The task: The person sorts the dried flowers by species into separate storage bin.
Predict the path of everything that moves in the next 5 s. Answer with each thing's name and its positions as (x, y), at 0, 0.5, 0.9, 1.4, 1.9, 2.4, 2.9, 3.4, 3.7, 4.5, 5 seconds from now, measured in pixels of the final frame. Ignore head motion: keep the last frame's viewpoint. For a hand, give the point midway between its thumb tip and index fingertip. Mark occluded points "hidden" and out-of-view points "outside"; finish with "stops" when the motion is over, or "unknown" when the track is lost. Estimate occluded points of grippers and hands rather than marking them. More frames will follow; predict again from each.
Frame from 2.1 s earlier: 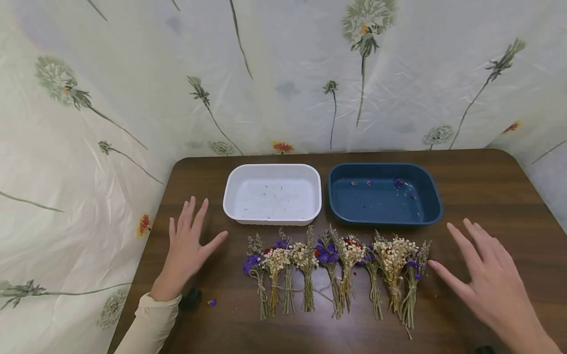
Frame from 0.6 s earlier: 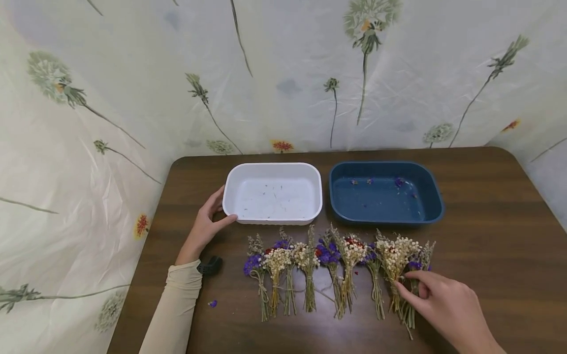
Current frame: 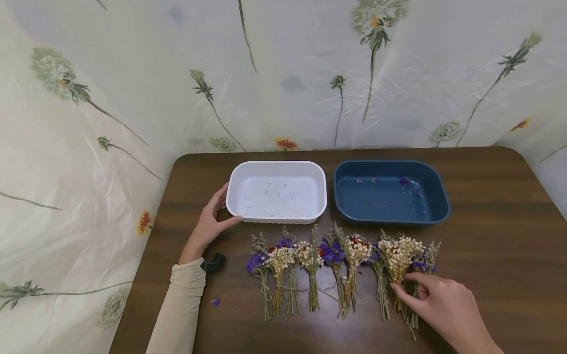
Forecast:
white dried flower bunch: (397, 272) (399, 272) (398, 272) (400, 271) (405, 273) (400, 275) (399, 272) (398, 271) (390, 275) (388, 272) (382, 265)
right hand: (405, 280) (405, 282) (404, 281) (403, 279) (405, 280) (401, 282) (402, 281) (401, 280) (399, 281) (397, 277) (391, 270)

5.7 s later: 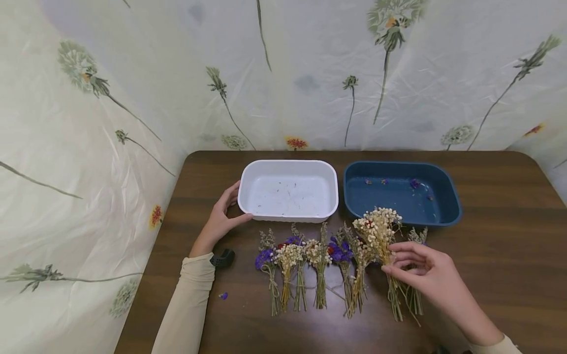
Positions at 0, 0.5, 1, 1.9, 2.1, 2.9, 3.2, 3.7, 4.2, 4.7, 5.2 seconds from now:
white dried flower bunch: (384, 251) (370, 233) (349, 218) (312, 191) (303, 187) (281, 181) (276, 183) (271, 188) stops
right hand: (392, 254) (378, 238) (358, 224) (325, 198) (318, 195) (298, 189) (292, 189) (288, 192) stops

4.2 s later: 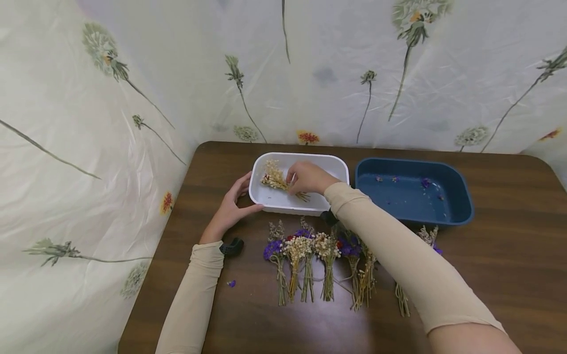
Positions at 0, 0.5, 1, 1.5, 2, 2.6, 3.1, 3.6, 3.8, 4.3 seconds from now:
right hand: (300, 188) (299, 189) (300, 189) (301, 183) (309, 174) (322, 177) (330, 196) (345, 216) (354, 225) (374, 247)

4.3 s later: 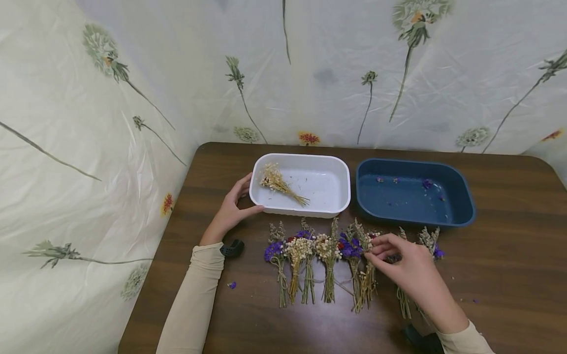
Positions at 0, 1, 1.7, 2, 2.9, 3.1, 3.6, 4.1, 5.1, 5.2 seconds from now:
white and red dried flower bunch: (370, 266) (371, 266) (372, 265) (371, 264) (378, 257) (379, 257) (377, 248) (368, 240) (349, 214) (348, 211)
right hand: (375, 248) (376, 268) (377, 267) (377, 266) (386, 259) (387, 258) (387, 250) (379, 239) (360, 220) (358, 216)

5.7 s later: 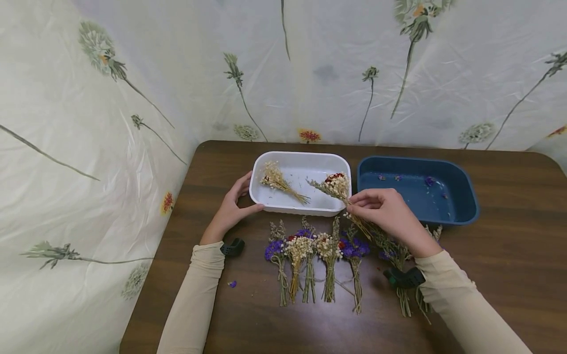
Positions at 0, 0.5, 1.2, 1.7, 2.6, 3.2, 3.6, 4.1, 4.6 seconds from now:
white and red dried flower bunch: (344, 199) (338, 192) (324, 179) (310, 172) (300, 176) (301, 180) stops
right hand: (356, 205) (351, 198) (337, 186) (324, 177) (313, 180) (315, 184) (316, 184) (316, 183) (311, 174)

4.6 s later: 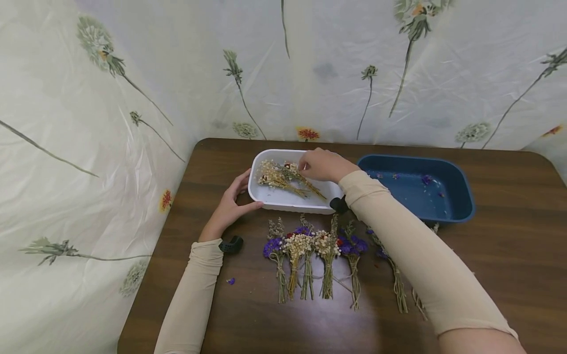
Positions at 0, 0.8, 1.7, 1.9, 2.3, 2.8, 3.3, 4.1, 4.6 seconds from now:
right hand: (310, 172) (309, 173) (322, 201) (324, 209) (331, 225) (340, 247) (340, 261) stops

